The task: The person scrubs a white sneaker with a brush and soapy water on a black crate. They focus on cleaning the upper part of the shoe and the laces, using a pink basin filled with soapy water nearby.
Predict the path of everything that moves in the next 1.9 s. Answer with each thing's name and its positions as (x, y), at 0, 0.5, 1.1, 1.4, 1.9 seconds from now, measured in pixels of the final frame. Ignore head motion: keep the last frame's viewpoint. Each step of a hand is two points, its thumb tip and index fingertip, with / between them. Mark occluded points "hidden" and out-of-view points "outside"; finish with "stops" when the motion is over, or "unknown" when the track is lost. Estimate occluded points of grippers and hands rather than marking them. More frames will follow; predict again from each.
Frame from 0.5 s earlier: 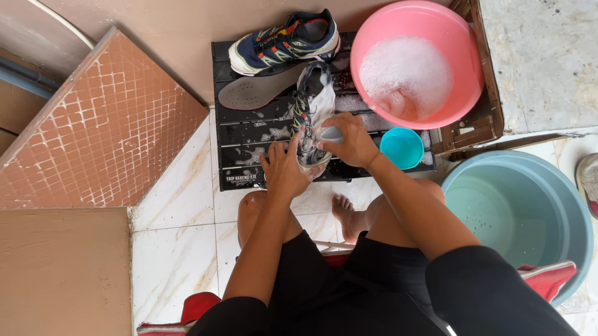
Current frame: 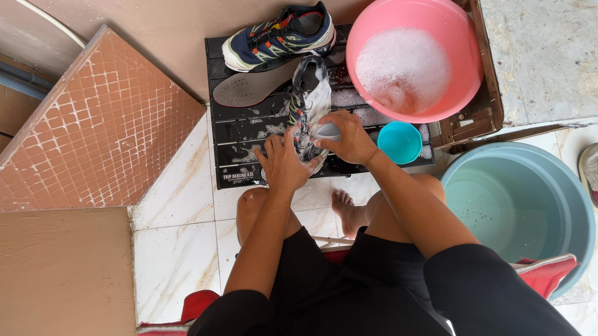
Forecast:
small gray scrub brush: (326, 132) (326, 132) (326, 129) (322, 131) (314, 134)
right hand: (315, 143)/(318, 122) (315, 145)/(318, 124) (317, 136)/(321, 120) (316, 137)/(314, 121) (304, 144)/(306, 132)

